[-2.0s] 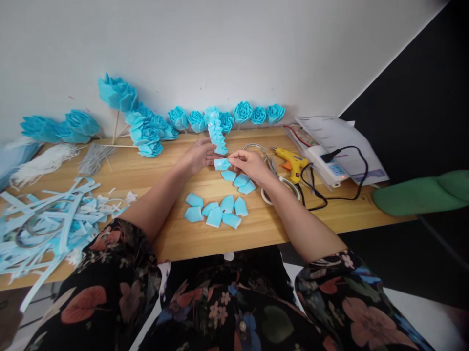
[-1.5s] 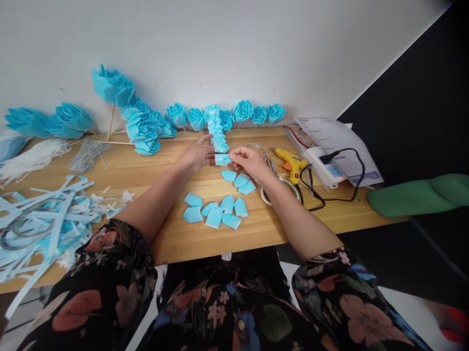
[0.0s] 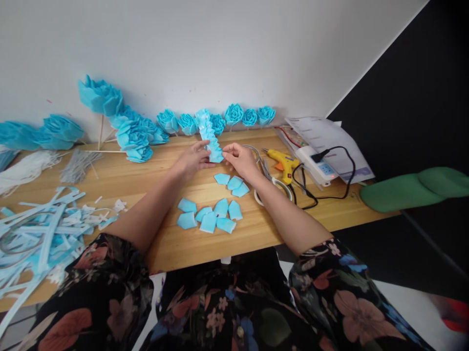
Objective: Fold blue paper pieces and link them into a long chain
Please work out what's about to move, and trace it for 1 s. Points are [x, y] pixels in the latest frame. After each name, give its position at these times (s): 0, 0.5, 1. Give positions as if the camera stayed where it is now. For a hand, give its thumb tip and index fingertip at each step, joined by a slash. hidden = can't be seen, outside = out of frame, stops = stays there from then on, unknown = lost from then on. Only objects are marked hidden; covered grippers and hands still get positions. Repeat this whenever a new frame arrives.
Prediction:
right hand: [222, 153]/[223, 152] [218, 153]/[221, 142] [217, 157]/[217, 144]

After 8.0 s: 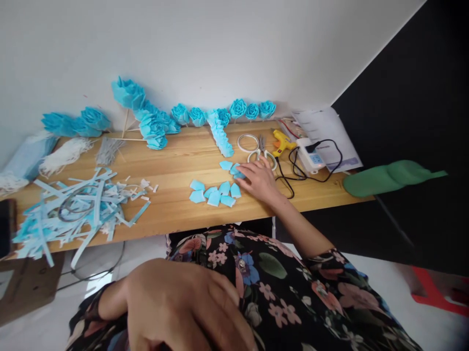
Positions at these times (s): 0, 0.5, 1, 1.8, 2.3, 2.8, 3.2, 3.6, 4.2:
blue paper petal: [239, 175] [245, 158] [219, 161] [216, 158] [213, 157] [214, 157] [212, 157] [215, 151] [218, 155]
right hand: [239, 177]/[235, 170] [245, 158]/[242, 160] [226, 161]/[223, 155] [219, 150]/[217, 153] [216, 158]/[214, 151] [217, 161]/[211, 154] [215, 160]/[217, 163] [217, 157]/[220, 162] [218, 160]/[223, 164]

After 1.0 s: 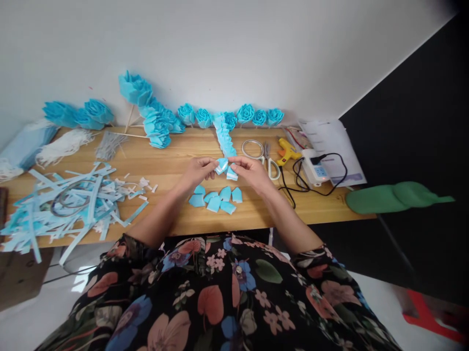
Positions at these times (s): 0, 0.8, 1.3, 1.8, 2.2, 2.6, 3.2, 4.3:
blue paper petal: [222, 166] [219, 163] [217, 161] [217, 161] [216, 161] [219, 155] [222, 160] [222, 153]
right hand: [229, 166]/[227, 160] [223, 155]/[221, 157] [220, 162]/[218, 155] [220, 166]/[215, 158] [218, 164]/[220, 168] [221, 162]/[223, 167] [222, 165]/[226, 169] [225, 159]/[227, 165]

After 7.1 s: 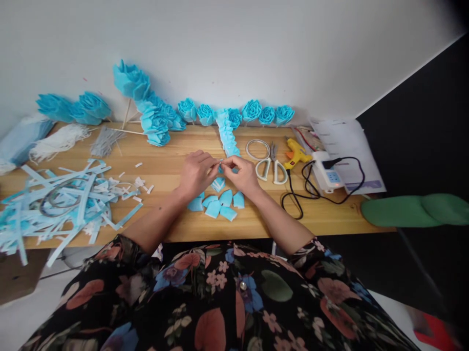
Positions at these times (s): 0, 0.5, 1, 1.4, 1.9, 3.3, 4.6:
left hand: [218, 163]/[219, 167] [218, 164]/[220, 166] [216, 163]/[216, 168] [216, 159]/[215, 164] [213, 154]/[214, 149] [217, 159]/[214, 160] [218, 162]/[213, 166]

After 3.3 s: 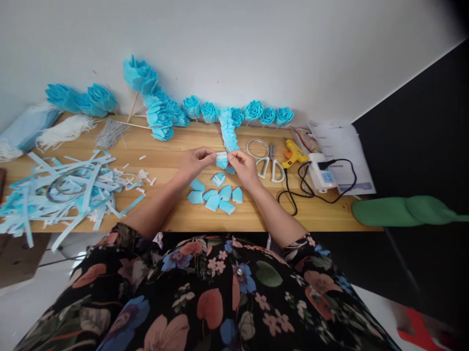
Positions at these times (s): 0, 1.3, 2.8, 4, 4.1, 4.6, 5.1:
right hand: [227, 155]/[227, 161] [224, 159]/[227, 162] [224, 161]/[222, 165] [225, 161]/[224, 147] [225, 162]/[222, 147] [228, 157]/[226, 145] [223, 161]/[222, 164]

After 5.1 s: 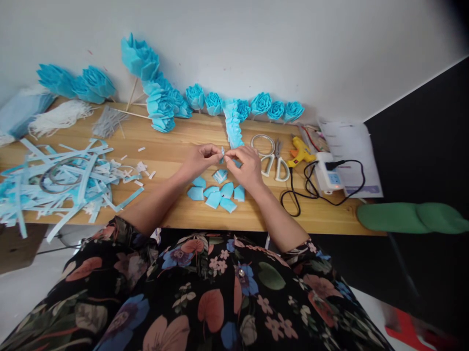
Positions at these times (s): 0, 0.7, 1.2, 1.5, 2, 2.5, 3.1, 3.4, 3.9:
blue paper petal: [223, 154] [225, 153] [224, 155] [223, 147] [223, 152] [170, 101] [66, 80] [177, 120] [244, 109]
white tape backing strip: hidden hidden hidden hidden hidden [226, 139] [138, 149] hidden hidden
left hand: [226, 157]/[220, 158] [225, 155]/[219, 156] [226, 156]/[219, 157] [219, 150]/[215, 151] [221, 152]/[218, 152] [160, 112]/[154, 115] [54, 95]/[63, 110] [161, 125]/[160, 132] [201, 131]/[203, 133]
right hand: [226, 157]/[225, 160] [231, 153]/[229, 159] [229, 154]/[228, 160] [235, 146]/[231, 152] [228, 149]/[225, 154] [230, 140]/[227, 144] [158, 161]/[141, 146] [200, 116]/[191, 121] [249, 110]/[248, 117]

